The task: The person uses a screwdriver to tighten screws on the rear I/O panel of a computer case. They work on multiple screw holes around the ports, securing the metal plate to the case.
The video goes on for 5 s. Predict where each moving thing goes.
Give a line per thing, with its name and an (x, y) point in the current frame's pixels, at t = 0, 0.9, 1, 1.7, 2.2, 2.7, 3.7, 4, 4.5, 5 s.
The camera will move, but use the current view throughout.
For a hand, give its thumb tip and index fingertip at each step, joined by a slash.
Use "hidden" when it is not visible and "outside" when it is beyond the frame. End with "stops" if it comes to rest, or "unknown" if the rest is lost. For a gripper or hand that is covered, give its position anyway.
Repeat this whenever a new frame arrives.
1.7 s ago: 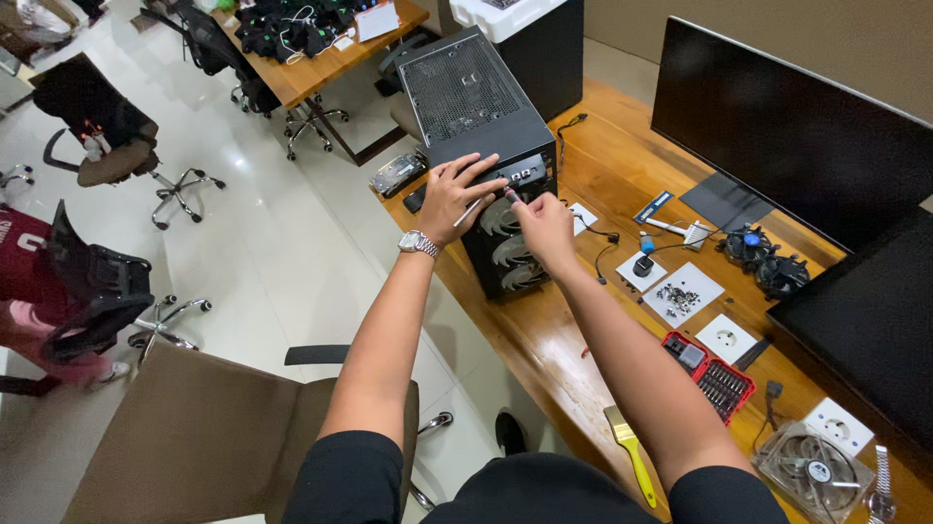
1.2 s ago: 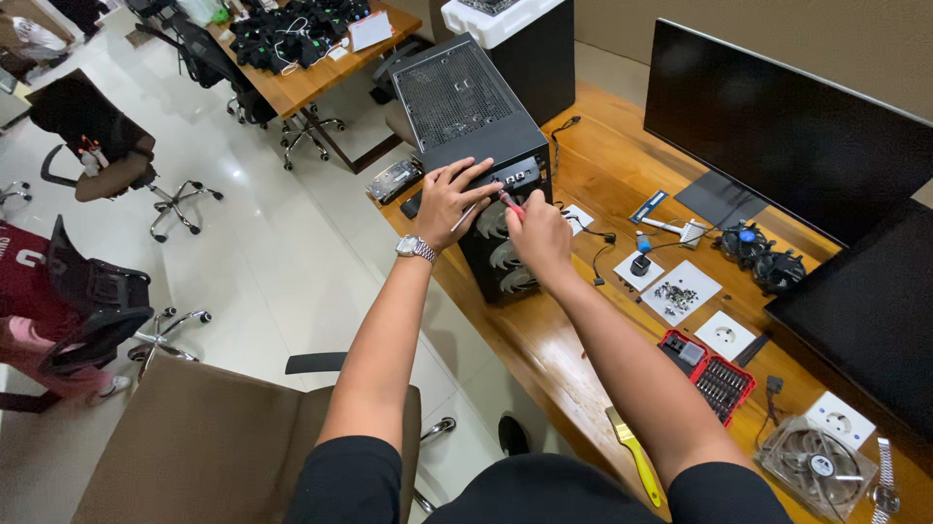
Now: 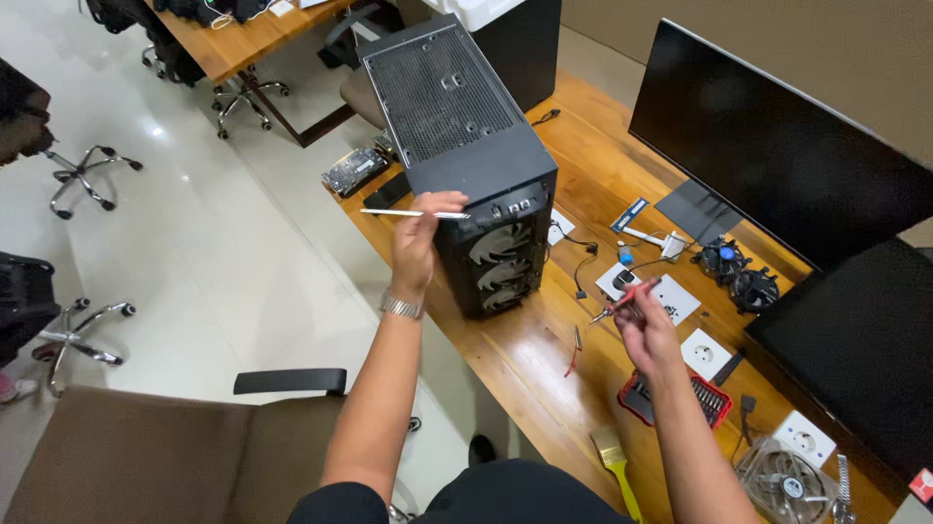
red and black screwdriver: (627, 298) (517, 258) (524, 262) (527, 256) (514, 260) (531, 295) (534, 277) (543, 291) (543, 285) (551, 288)
thin metal pry tool: (415, 214) (367, 347) (366, 341) (380, 346) (386, 344) (433, 311) (498, 230) (499, 238) (500, 235) (505, 243)
left hand: (435, 214)/(463, 219) (386, 342)/(400, 345) (385, 337)/(398, 344) (397, 345)/(411, 346) (404, 345)/(415, 355) (437, 331)/(425, 345) (495, 270)/(512, 246) (502, 281)/(519, 262) stops
right hand: (636, 292)/(624, 295) (516, 273)/(527, 280) (523, 276)/(535, 278) (523, 266)/(530, 267) (518, 271)/(514, 274) (507, 303)/(512, 298) (508, 272)/(505, 286) (516, 284)/(512, 294) (516, 284)/(509, 292) (525, 288)/(519, 293)

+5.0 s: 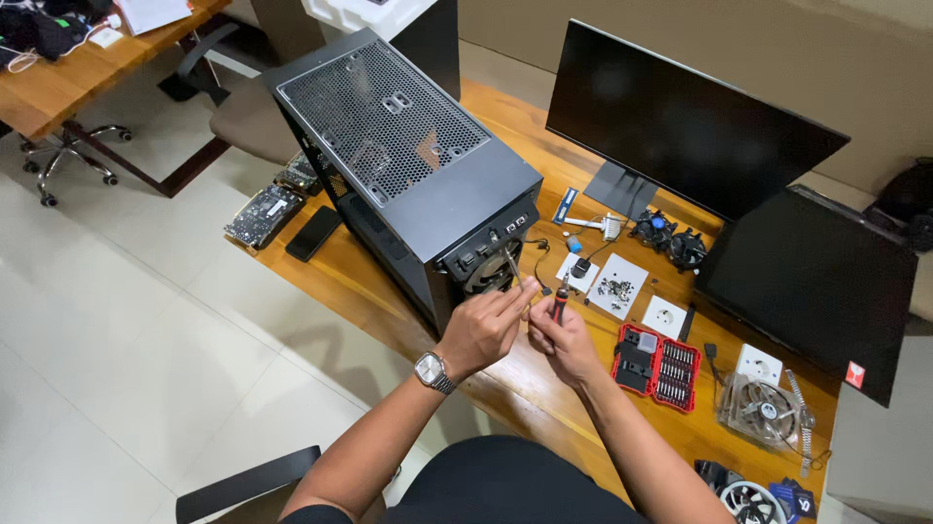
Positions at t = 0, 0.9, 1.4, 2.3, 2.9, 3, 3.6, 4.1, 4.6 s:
red and black screwdriver: (560, 301) (569, 297) (584, 332) (557, 324) (557, 402) (565, 406) (577, 195) (573, 200) (605, 298)
thin metal pry tool: (515, 269) (523, 262) (543, 316) (468, 190) (466, 186) (474, 194) (476, 202) (469, 196) (449, 189)
left hand: (519, 308)/(538, 285) (532, 304)/(549, 273) (530, 320)/(546, 303) (491, 208)/(490, 218) (492, 198)/(487, 208) (499, 201)/(496, 211) (500, 213)/(499, 209) (500, 208)/(498, 205) (480, 193)/(478, 205)
right hand: (533, 308)/(527, 315) (539, 299)/(543, 303) (557, 336)/(555, 343) (556, 334)/(558, 320) (546, 404)/(544, 402) (548, 411)/(547, 409) (545, 207)/(553, 197) (542, 210)/(549, 203) (613, 279)/(610, 283)

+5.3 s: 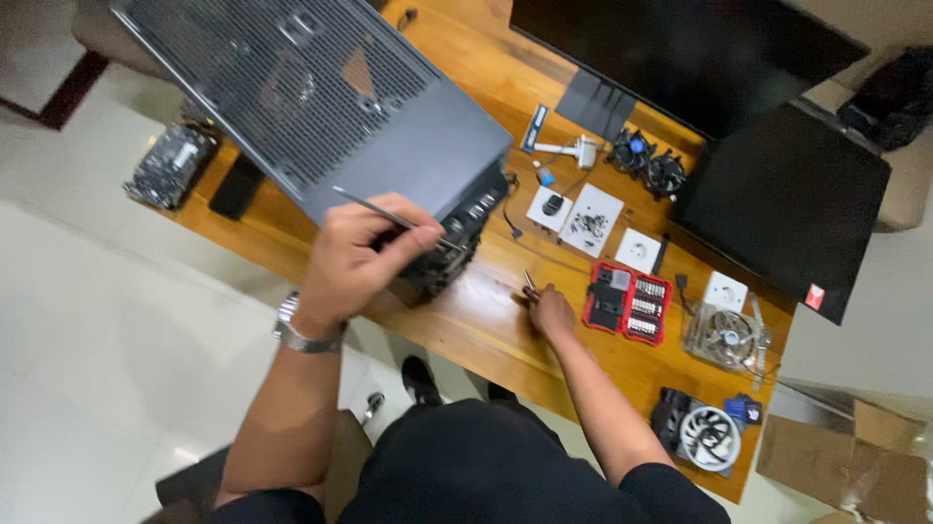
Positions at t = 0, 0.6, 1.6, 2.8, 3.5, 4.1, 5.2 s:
red and black screwdriver: (534, 295) (603, 286) (639, 250) (548, 225) (534, 225) (539, 214) (512, 252)
thin metal pry tool: (397, 218) (409, 238) (414, 205) (413, 204) (413, 202) (413, 202) (395, 181)
red tweezers with magnifier: (531, 288) (569, 281) (588, 251) (499, 242) (492, 241) (498, 237) (474, 271)
left hand: (434, 227)/(437, 234) (438, 263)/(445, 261) (452, 210)/(456, 218) (447, 207)/(450, 217) (448, 208)/(451, 213) (448, 205)/(452, 213) (429, 194)/(435, 205)
right hand: (532, 306)/(544, 295) (566, 282)/(569, 280) (591, 250)/(590, 247) (495, 236)/(499, 245) (488, 230)/(493, 241) (489, 219)/(497, 236) (462, 262)/(479, 279)

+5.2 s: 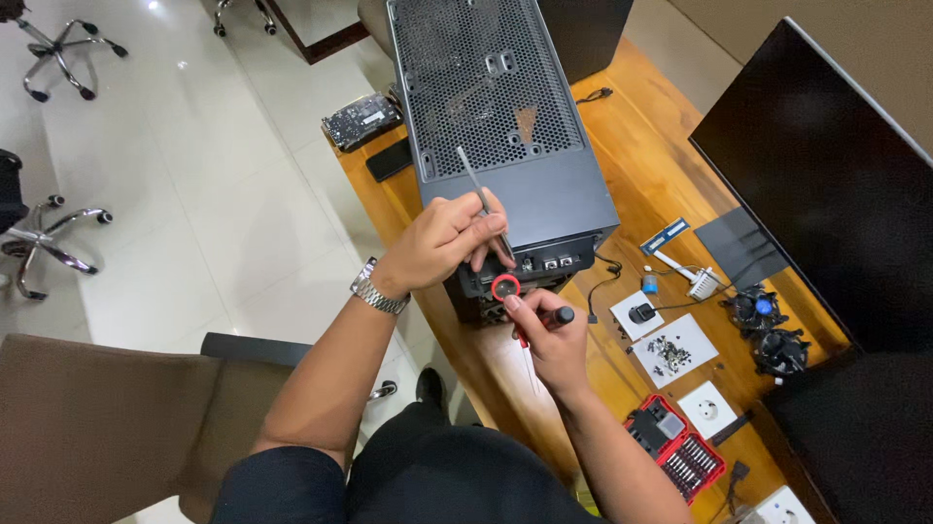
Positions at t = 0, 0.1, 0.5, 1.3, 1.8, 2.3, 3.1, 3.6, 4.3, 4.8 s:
red and black screwdriver: (555, 317) (554, 314) (557, 307) (592, 357) (600, 429) (536, 306) (539, 303) (524, 299) (582, 294) (595, 294)
thin metal pry tool: (484, 201) (486, 206) (488, 210) (473, 204) (475, 211) (477, 207) (482, 222) (473, 222) (474, 219) (482, 220)
red tweezers with magnifier: (516, 316) (515, 313) (518, 309) (565, 361) (577, 433) (510, 299) (513, 300) (497, 307) (541, 305) (557, 298)
left hand: (503, 224)/(505, 236) (500, 222)/(504, 235) (504, 229)/(502, 239) (491, 217)/(495, 234) (487, 223)/(482, 246) (488, 220)/(502, 228) (489, 234)/(503, 237) (486, 235)/(485, 246) (485, 226)/(505, 229) (497, 230)/(520, 229)
right hand: (508, 299)/(514, 323) (507, 295)/(513, 319) (514, 287)/(515, 307) (563, 357)/(562, 367) (578, 417)/(576, 435) (506, 286)/(506, 302) (509, 281)/(506, 299) (491, 284)/(493, 305) (535, 278)/(532, 297) (553, 271)/(550, 295)

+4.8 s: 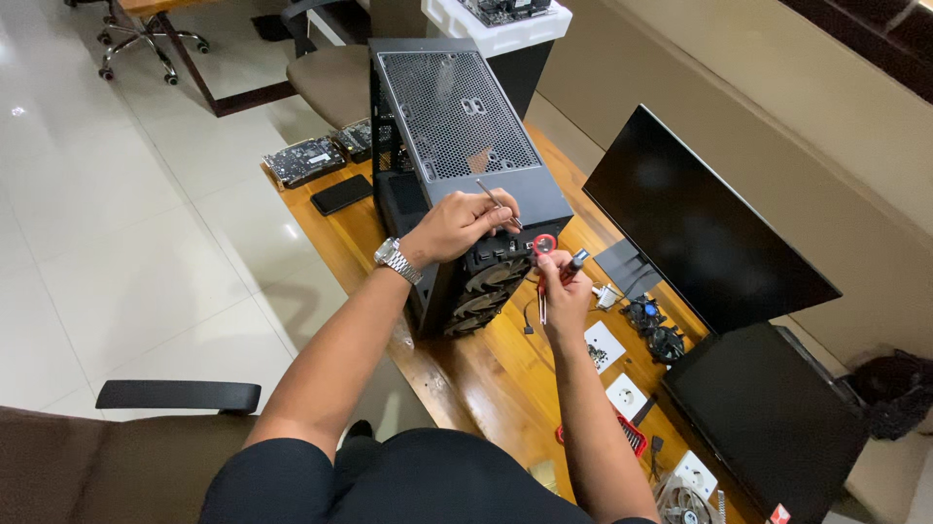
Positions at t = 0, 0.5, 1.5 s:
red and black screwdriver: (571, 268) (568, 398) (560, 380)
red tweezers with magnifier: (542, 275) (556, 418) hidden
left hand: (512, 211)/(527, 212) (508, 212)/(513, 225) (505, 235)/(503, 233)
right hand: (538, 254)/(537, 273) (559, 383)/(558, 409) (537, 369)/(539, 366)

